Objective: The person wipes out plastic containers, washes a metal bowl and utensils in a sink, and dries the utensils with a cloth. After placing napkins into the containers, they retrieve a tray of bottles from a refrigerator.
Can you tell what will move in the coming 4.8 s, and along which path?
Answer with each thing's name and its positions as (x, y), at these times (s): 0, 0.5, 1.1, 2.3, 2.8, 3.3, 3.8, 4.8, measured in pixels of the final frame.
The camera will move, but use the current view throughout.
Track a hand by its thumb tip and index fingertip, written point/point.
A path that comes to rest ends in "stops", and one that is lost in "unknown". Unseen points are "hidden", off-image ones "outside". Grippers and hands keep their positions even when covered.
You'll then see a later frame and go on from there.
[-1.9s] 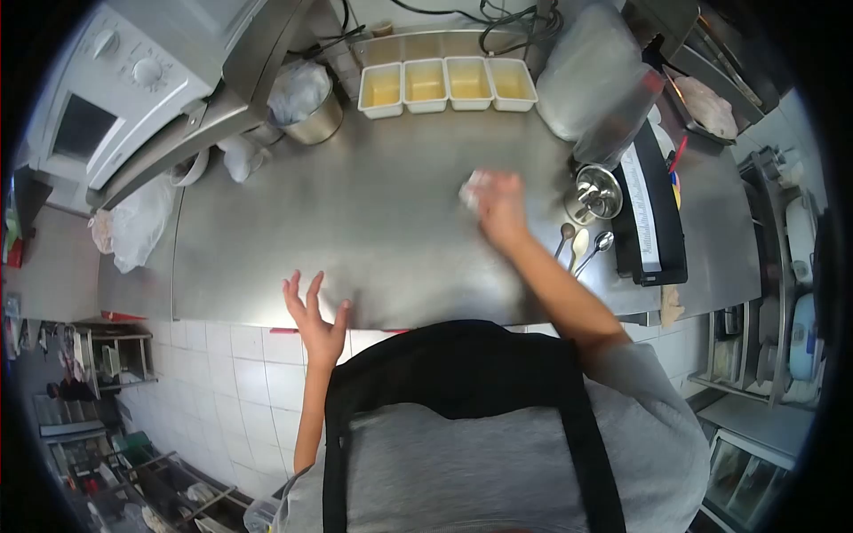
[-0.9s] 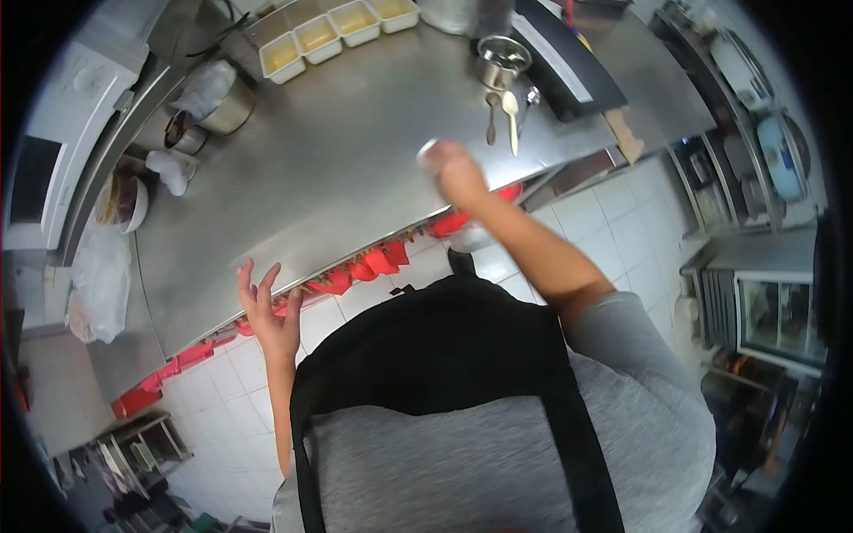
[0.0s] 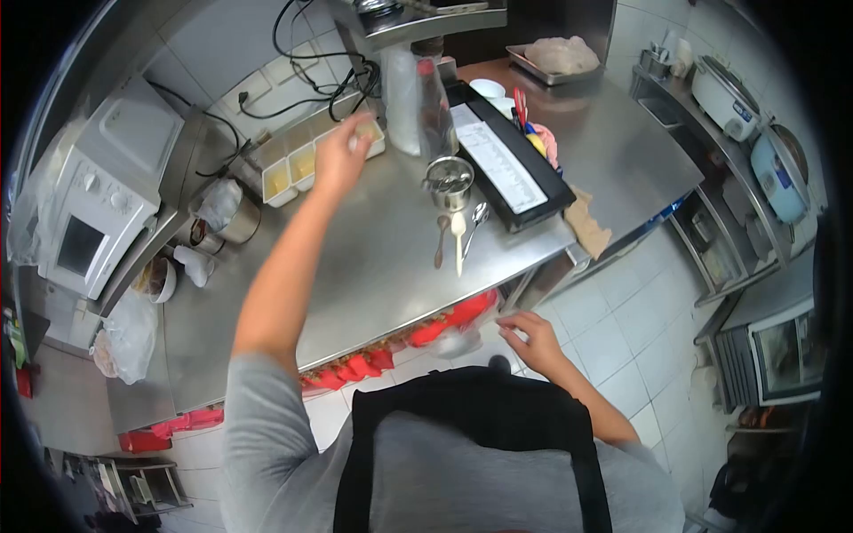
clear plastic bag: hidden hidden (335, 285) (459, 433) (470, 436) (495, 416) (510, 419) (504, 312)
wooden clothespin: hidden hidden hidden hidden hidden hidden (484, 290) (552, 302)
left hand: (369, 134)/(369, 116) (295, 41)/(297, 36) (300, 373)/(300, 359) (462, 419)/(461, 410) (499, 417)/(491, 408) (513, 418)/(507, 415) (530, 413)/(525, 412) (487, 300)/(484, 297)
right hand: (504, 333)/(502, 322) (584, 292)/(581, 286) (426, 249)/(410, 216) (494, 302)/(491, 294) (491, 286)/(491, 281) (507, 302)/(498, 295) (487, 295)/(480, 288) (563, 304)/(559, 294)

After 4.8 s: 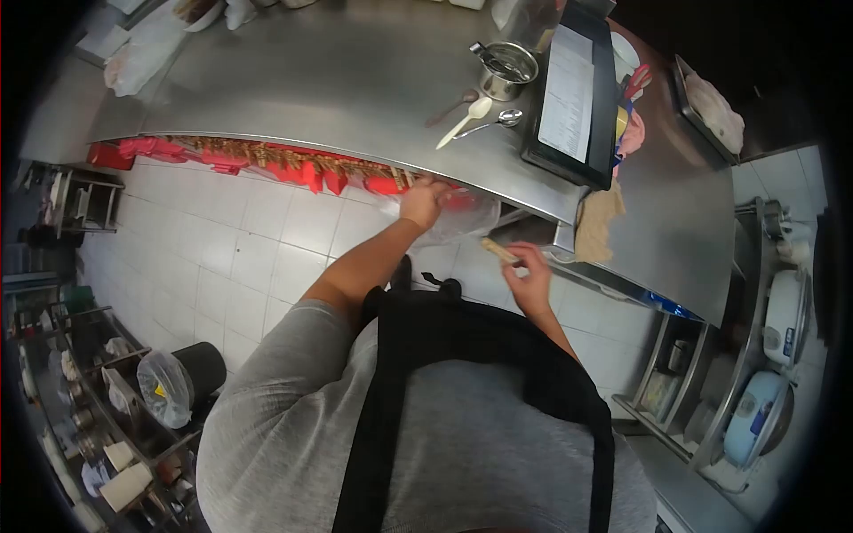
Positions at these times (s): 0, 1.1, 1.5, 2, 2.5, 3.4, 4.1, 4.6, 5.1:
clear plastic bag: (453, 220) (454, 233) (454, 238) (465, 233) (436, 236) (454, 236) (458, 228) stops
wooden clothespin: (498, 251) (468, 212) hidden hidden hidden hidden hidden hidden hidden
tan cloth: (598, 224) (598, 224) (598, 224) (598, 224) (598, 224) (599, 210) (588, 252) (490, 330) (585, 234)
left hand: (448, 197)/(449, 191) (455, 206)/(455, 204) (456, 207)/(456, 204) (471, 230)/(479, 221) (483, 227)/(486, 228) (470, 241)/(473, 232) (562, 243)/(563, 229) (519, 347)/(528, 340) (613, 235)/(622, 212)
right hand: (506, 263)/(511, 252) (477, 225)/(478, 216) (467, 214)/(463, 196) (466, 267)/(465, 264) (457, 274)/(455, 268) (609, 231)/(614, 222) (629, 277)/(628, 268) (523, 356)/(532, 331) (554, 470)/(573, 457)

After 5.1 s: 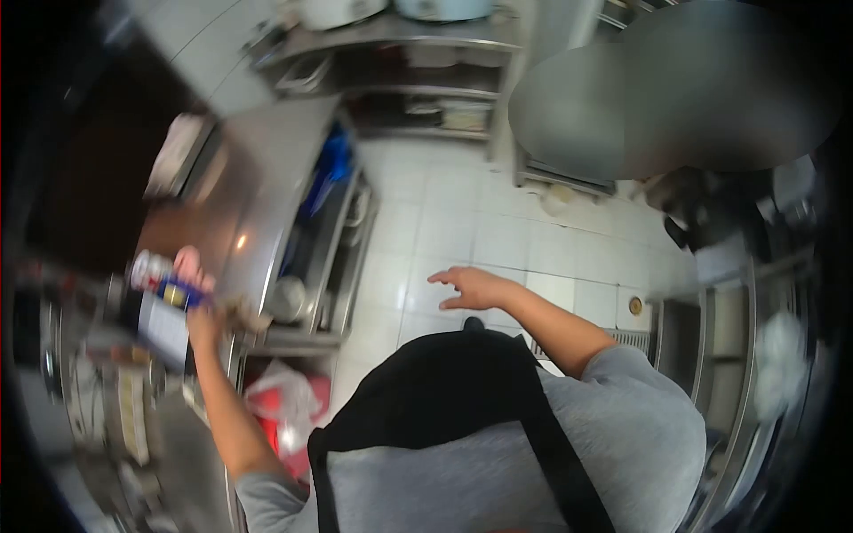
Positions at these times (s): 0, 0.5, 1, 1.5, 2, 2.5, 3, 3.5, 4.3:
glass refrigerator door: (638, 58) (638, 58) (638, 58) (637, 53) (673, 91) (695, 103) (528, 45) (514, 59) (514, 59)
left hand: (223, 309)/(211, 301) (374, 304)/(360, 287) (468, 117)/(458, 104) (590, 201)/(577, 188) (626, 225)/(612, 211) (686, 190)/(674, 160) (625, 155)/(601, 154) (570, 140)/(543, 149) (617, 142)/(611, 144)
right hand: (443, 308)/(432, 282) (663, 111)/(672, 86) (744, 81)/(753, 89) (720, 21)/(725, 19) (713, 21)/(717, 17) unknown

